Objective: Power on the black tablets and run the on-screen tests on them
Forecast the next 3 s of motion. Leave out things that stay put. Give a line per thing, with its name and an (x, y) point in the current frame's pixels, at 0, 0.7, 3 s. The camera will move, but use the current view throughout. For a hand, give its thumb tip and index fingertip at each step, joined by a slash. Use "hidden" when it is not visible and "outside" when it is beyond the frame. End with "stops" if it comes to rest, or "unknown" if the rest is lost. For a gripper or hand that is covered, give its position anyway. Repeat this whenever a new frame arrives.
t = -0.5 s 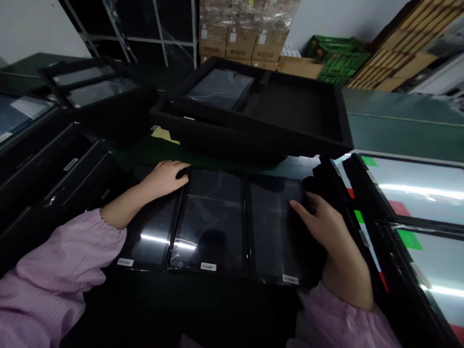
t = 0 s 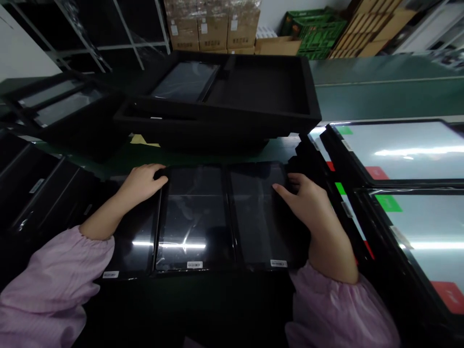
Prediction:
left hand: (165, 175)/(166, 168) (228, 168)/(227, 163) (111, 176)/(107, 172)
right hand: (274, 184)/(282, 176) (279, 181)/(291, 166) (243, 235)/(249, 214)

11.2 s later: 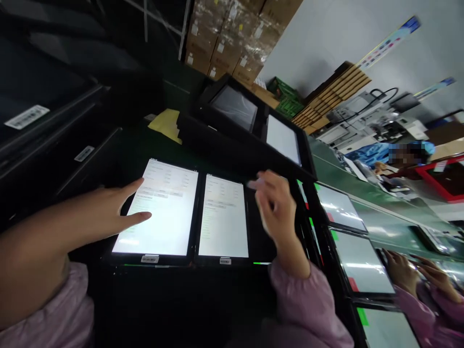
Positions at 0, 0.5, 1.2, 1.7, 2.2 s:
left hand: (147, 208)/(135, 178) (155, 250)/(154, 188) (138, 233)/(130, 180) (126, 238)/(133, 187) (136, 239)/(131, 180)
right hand: (263, 189)/(254, 183) (244, 243)/(233, 237) (215, 253)/(226, 274) (245, 250)/(245, 269) (249, 243)/(259, 266)

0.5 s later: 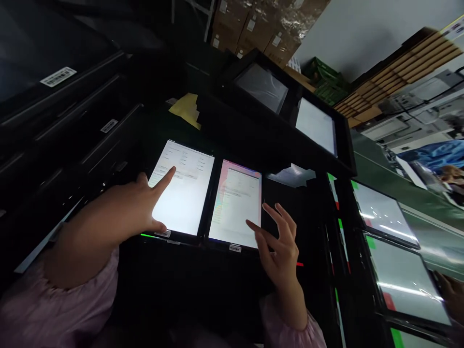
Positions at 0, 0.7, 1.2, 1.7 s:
left hand: (166, 224)/(168, 167) (151, 206)/(147, 157) (141, 209)/(149, 164) (150, 212)/(148, 157)
right hand: (255, 230)/(243, 223) (223, 235)/(232, 257) (254, 236)/(252, 255) (260, 230)/(268, 255)

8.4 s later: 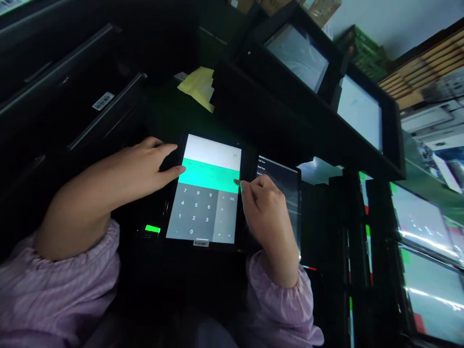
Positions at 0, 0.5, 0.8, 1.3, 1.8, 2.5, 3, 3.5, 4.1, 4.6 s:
left hand: (182, 163)/(173, 145) (185, 183)/(172, 149) (181, 175)/(167, 134) (183, 166)/(173, 138) (188, 148)/(182, 131) (189, 150)/(184, 126) (188, 146)/(185, 126) (185, 146)/(185, 127) (194, 148)/(185, 123) (187, 143)/(187, 127)
right hand: (241, 182)/(235, 201) (220, 196)/(210, 201) (241, 184)/(235, 200) (236, 185)/(226, 181) (281, 179)/(267, 179) (307, 180)/(291, 174) (284, 185)/(269, 186) (265, 191)/(255, 197) (287, 180)/(277, 173) (298, 177)/(287, 168)

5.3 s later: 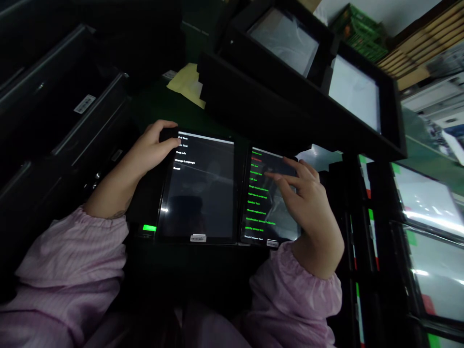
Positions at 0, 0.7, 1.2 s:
left hand: (179, 141)/(177, 125) (178, 141)/(178, 126) (177, 155)/(177, 122)

